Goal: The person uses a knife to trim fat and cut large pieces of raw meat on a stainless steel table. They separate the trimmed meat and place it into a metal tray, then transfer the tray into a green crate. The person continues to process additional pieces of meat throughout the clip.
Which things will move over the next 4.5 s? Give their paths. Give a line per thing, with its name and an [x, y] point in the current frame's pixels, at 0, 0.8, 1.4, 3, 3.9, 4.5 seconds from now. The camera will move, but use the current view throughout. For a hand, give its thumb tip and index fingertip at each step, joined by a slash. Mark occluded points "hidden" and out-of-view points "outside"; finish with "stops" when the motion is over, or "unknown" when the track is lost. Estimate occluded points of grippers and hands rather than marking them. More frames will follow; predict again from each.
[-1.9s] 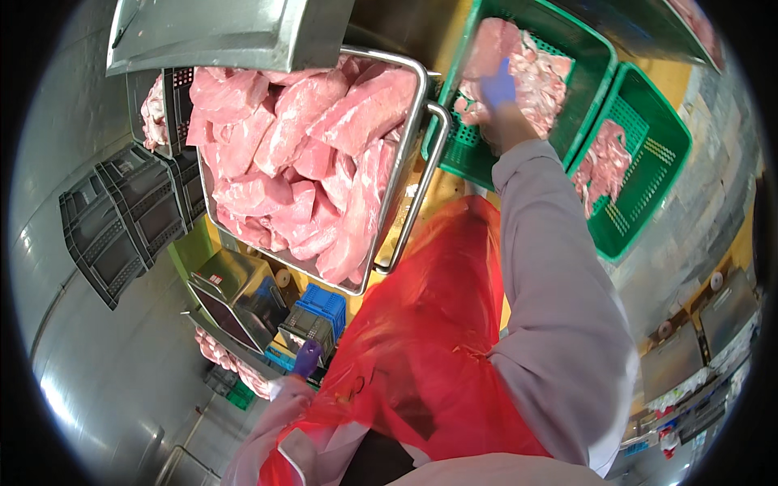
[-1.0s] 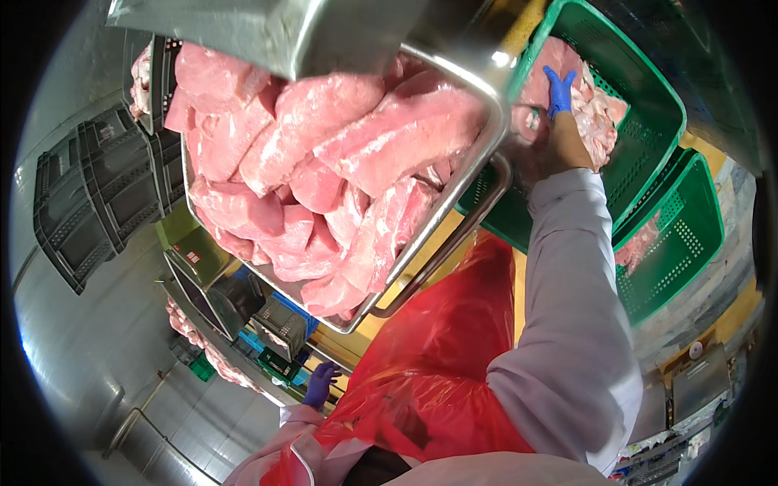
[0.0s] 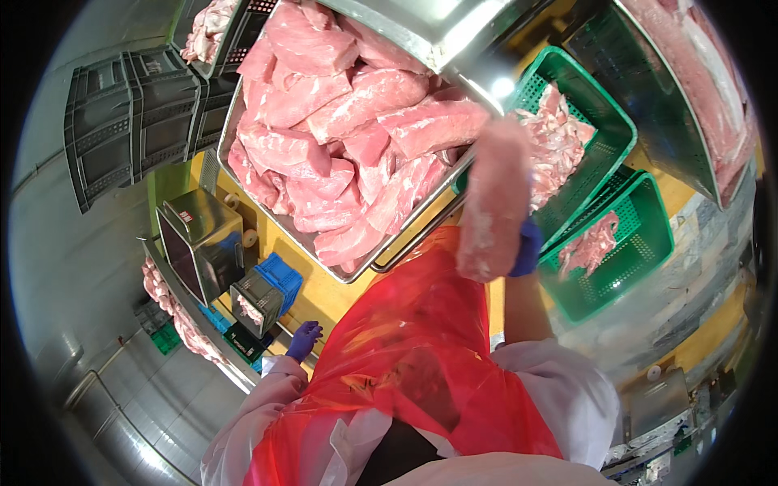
lean pink trimmed meat piece: [496, 198] [418, 142] hidden hidden hidden hidden
left hand: [318, 328]/[318, 323] [301, 318]/[303, 313] [229, 278]/[230, 279] [138, 131]/[140, 127] [144, 56]/[147, 54] [165, 36]/[165, 39]
right hand: [524, 222]/[508, 192] [412, 105]/[447, 87] [327, 227]/[338, 206] [206, 126]/[214, 117] [204, 68]/[213, 66] outside

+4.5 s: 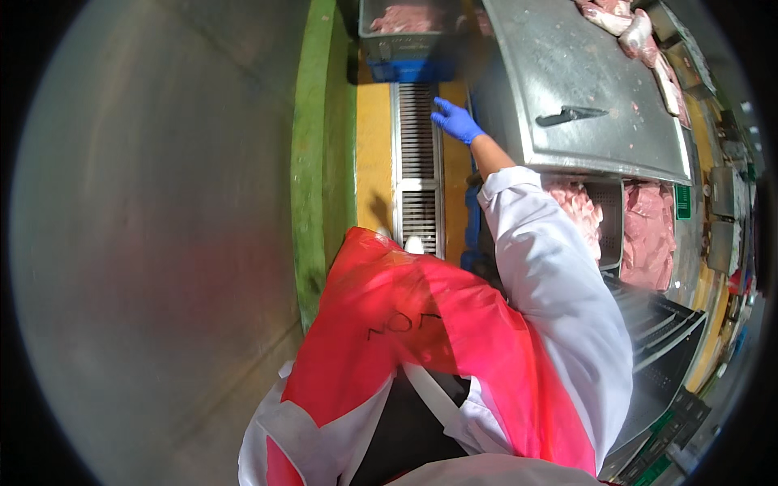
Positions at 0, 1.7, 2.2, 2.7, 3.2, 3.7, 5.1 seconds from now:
large black-handled knife: [571, 115] [570, 145] [577, 142] [572, 152] [578, 159] [587, 142] hidden
long pork loin with fat cap: hidden outside outside outside outside [603, 50] [601, 72]
left hand: [317, 320]/[315, 324] outside outside outside [596, 5]/[600, 6] [585, 42]/[600, 35] [592, 71]/[613, 64]
right hand: [433, 117]/[437, 101] [547, 136]/[554, 143] [551, 131]/[560, 138] [546, 137]/[555, 146] [543, 136]/[555, 147] [555, 118]/[566, 127] [636, 116]/[647, 132]

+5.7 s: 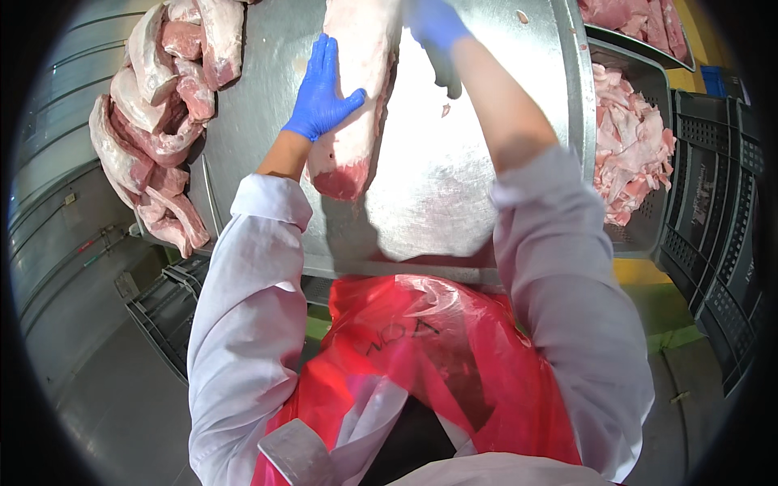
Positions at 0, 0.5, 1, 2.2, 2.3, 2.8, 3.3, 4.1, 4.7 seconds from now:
large black-handled knife: [425, 30] [419, 60] [403, 87] [431, 253] [476, 276] [547, 250] [499, 127] [438, 121] [418, 105]
long pork loin with fat cap: [356, 79] [356, 83] [356, 82] [361, 159] [370, 143] [338, 137] [380, 121] [370, 123] [349, 115]
thin strip of meat trimming: hidden hidden hidden hidden hidden hidden hidden [432, 64] [269, 71]
left hand: [364, 91]/[331, 39] [368, 87]/[337, 31] [366, 75]/[333, 25] [371, 139]/[327, 96] [394, 123]/[331, 82] [306, 118]/[317, 110] [392, 52]/[378, 50] [427, 78]/[422, 70] [258, 92]/[263, 93]
right hand: [410, 5]/outside [409, 60]/[411, 25] [399, 99]/[404, 53] [440, 268]/[444, 225] [480, 305]/[490, 263] [539, 285]/[566, 242] [494, 159]/[524, 109] [444, 141]/[452, 89] [425, 110]/[424, 65]

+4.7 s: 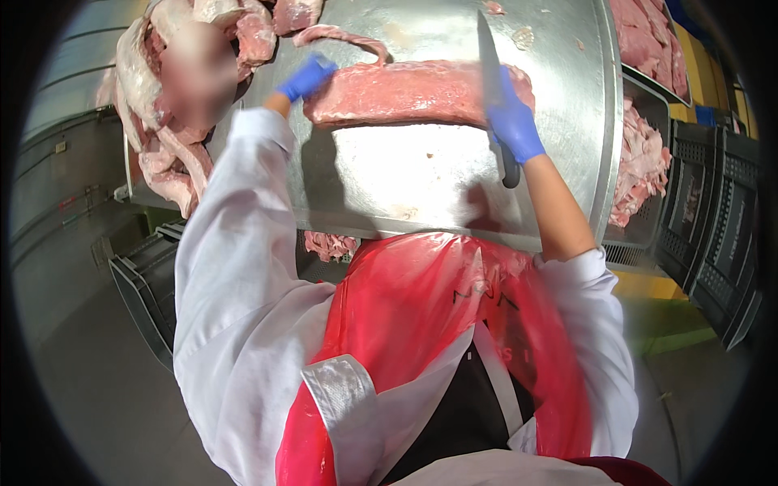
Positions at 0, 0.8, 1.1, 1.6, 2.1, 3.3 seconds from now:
large black-handled knife: [494, 91] [441, 152] [425, 172] [445, 200] [385, 184] [594, 221]
long pork loin with fat cap: [413, 94] [453, 122] [447, 122] [427, 137] [433, 130] [402, 94]
thin strip of meat trimming: hidden hidden [389, 130] [346, 149] [305, 194] hidden
left hand: [330, 53]/[329, 58] [399, 126]/[404, 118] [376, 121]/[382, 113] [323, 120]/[323, 114] [244, 180]/[240, 171] [393, 102]/[399, 80]
right hand: [499, 96]/[504, 61] [444, 154]/[431, 115] [441, 182]/[418, 145] [454, 202]/[420, 170] [406, 197]/[368, 174] [585, 238]/[603, 208]

